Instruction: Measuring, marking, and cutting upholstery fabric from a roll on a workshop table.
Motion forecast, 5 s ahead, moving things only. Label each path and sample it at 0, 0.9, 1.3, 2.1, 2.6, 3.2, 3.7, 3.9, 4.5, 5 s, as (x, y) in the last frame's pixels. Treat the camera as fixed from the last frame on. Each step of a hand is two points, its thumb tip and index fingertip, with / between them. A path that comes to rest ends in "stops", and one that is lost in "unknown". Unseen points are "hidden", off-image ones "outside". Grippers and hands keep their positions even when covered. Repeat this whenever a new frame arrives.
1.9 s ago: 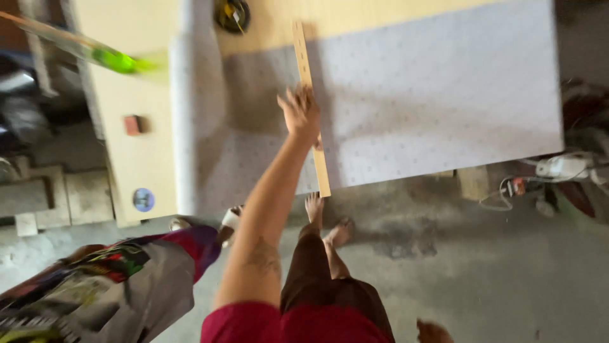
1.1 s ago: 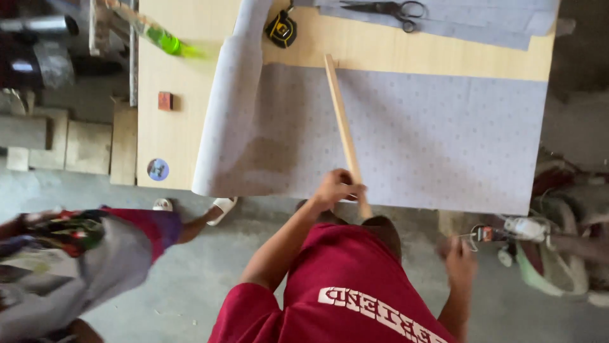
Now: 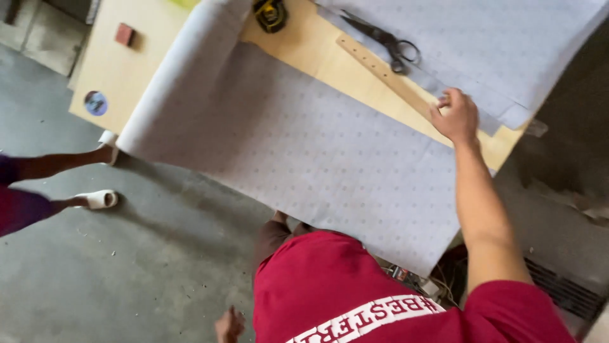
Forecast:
black scissors: (385, 40) (383, 28) (329, 111) (232, 256) (228, 234) (232, 221) (236, 208) stops
left hand: (241, 304)/(235, 299) (214, 265)/(216, 262) (224, 174)/(230, 178) (229, 173)/(236, 175) (252, 187)/(249, 192) (248, 189)/(242, 196) stops
right hand: (431, 105)/(444, 91) (411, 51)/(414, 55) unknown

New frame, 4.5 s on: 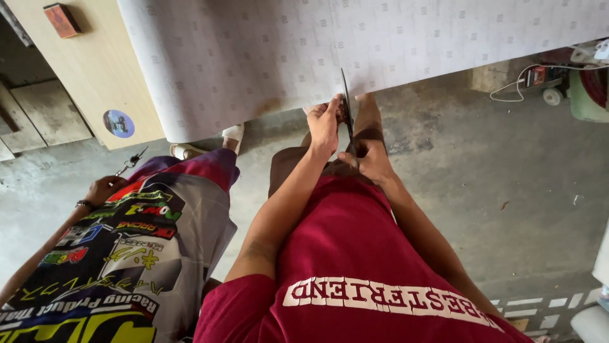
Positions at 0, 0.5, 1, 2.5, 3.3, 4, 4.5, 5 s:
black scissors: (349, 122) (349, 124) (346, 122) (342, 110) (340, 97) (342, 86) (341, 78) (340, 74)
right hand: (336, 153)/(353, 162) (336, 152)/(352, 161) (334, 153)/(351, 164) (329, 143)/(347, 152) (322, 127)/(346, 138) (332, 119)/(346, 126) (329, 115)/(346, 122) (329, 110)/(343, 119)

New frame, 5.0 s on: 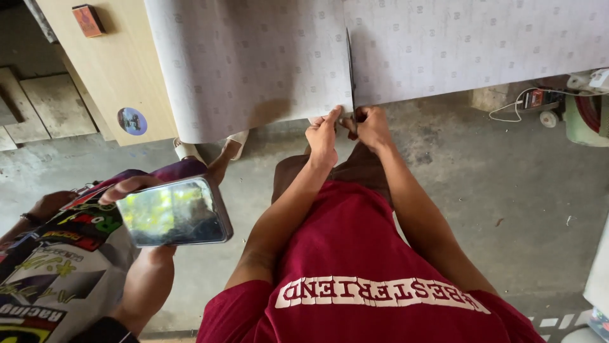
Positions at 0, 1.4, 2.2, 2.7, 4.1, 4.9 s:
black scissors: (352, 86) (352, 67) (352, 51) (351, 45) (350, 21) (348, 13)
right hand: (340, 119)/(353, 128) (350, 104)/(350, 108) (348, 90)/(349, 96) (348, 85)/(351, 89) (346, 63)/(350, 68) (342, 52)/(347, 59)

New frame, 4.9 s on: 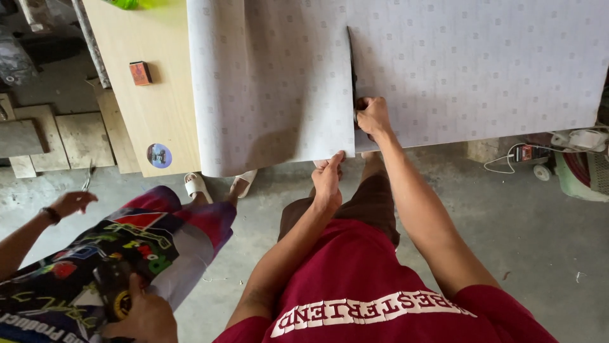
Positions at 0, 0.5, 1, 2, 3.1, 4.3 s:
black scissors: (354, 78) (354, 71) (352, 60) (350, 46) (350, 35) (396, 63)
right hand: (348, 107)/(352, 113) (350, 100)/(352, 103) (346, 91)/(348, 94) (344, 76)/(348, 79) (343, 64)/(347, 67) (384, 104)/(387, 112)

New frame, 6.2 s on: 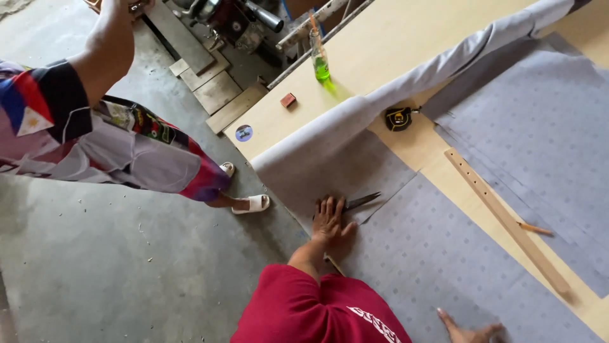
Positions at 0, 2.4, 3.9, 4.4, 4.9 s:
black scissors: (350, 205) (357, 207) (339, 209) stops
grey patterned fabric piece: (462, 276) (462, 276) (489, 333) outside outside
left hand: (354, 225)/(342, 199) (352, 224)/(344, 202) (351, 265)/(346, 273) (461, 139)/(441, 155) outside
right hand: (439, 312)/(506, 330) (441, 312)/(504, 327) outside unknown

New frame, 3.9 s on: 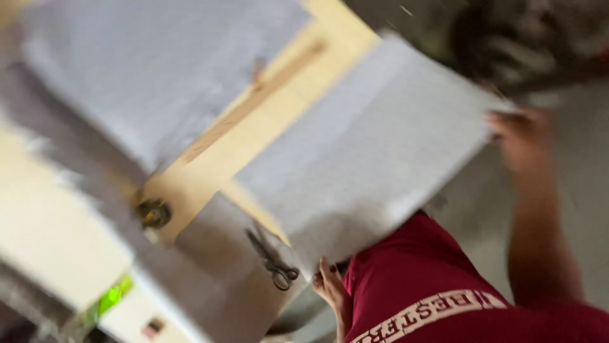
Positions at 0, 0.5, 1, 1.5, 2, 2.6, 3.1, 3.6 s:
black scissors: (272, 262) (272, 262) (272, 262) (272, 262) (272, 262) (266, 252) (206, 175) (169, 166)
grey patterned fabric piece: (366, 152) (300, 182) outside (136, 13) (166, 16) (201, 69) stops
left hand: (322, 259)/(329, 265) (144, 285)/(170, 305) outside (133, 144)/(147, 146) (165, 102)/(132, 97) (269, 260)/(251, 260) (203, 190)/(195, 179) (188, 189)/(159, 181)

